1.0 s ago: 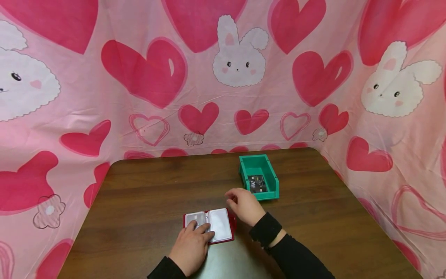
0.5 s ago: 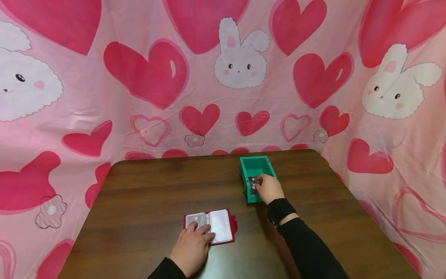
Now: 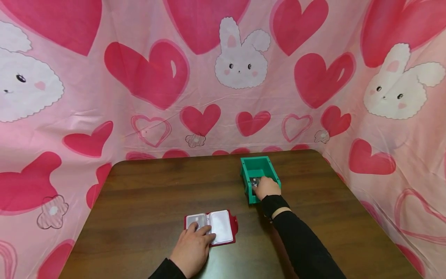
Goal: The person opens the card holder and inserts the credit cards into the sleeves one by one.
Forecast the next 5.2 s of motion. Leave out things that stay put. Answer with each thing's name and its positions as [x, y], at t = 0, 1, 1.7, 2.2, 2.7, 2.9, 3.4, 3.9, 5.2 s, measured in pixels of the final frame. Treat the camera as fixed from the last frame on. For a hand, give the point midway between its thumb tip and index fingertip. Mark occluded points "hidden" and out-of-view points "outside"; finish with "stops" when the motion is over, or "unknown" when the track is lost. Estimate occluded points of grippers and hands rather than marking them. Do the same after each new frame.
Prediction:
black VIP card: [256, 184] [256, 184] [252, 177] [219, 213] [216, 222] [214, 223] [210, 226] [204, 227] [199, 226]
left hand: [211, 245] [211, 244] [210, 243] [201, 235] stops
right hand: [254, 187] [257, 179] [255, 170] [218, 205] [214, 216] [212, 217] [209, 220] [204, 222] [214, 226]

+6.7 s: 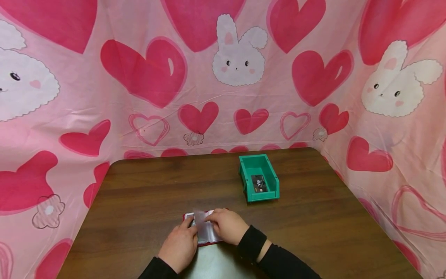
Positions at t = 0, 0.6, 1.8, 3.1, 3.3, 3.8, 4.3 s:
left hand: [194, 235] [195, 230] [209, 243] stops
right hand: [204, 225] [202, 228] [235, 189] [253, 185] [254, 186] [254, 182] [255, 180]

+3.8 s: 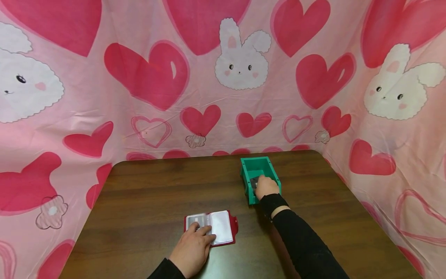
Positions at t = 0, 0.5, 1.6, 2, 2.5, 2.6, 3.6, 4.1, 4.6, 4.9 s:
black VIP card: [256, 184] [256, 183] [217, 213] [208, 220] [204, 224] [204, 225] [209, 227] [215, 227] [222, 228] [222, 228]
left hand: [211, 245] [211, 245] [201, 235] [198, 223] [194, 223] [194, 224] [200, 229] [207, 228] [213, 223] [208, 221]
right hand: [256, 185] [257, 182] [218, 208] [209, 215] [216, 222] [218, 223] [219, 224] [218, 226] stops

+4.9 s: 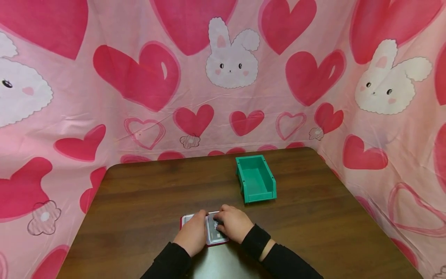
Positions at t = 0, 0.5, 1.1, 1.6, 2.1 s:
red card holder with clear sleeves: [206, 229] [205, 230] [214, 228] [219, 225] [219, 224]
left hand: [202, 221] [185, 218] [198, 206] [218, 229] [217, 233]
right hand: [212, 227] [214, 227] [218, 224] [228, 221] [222, 222]

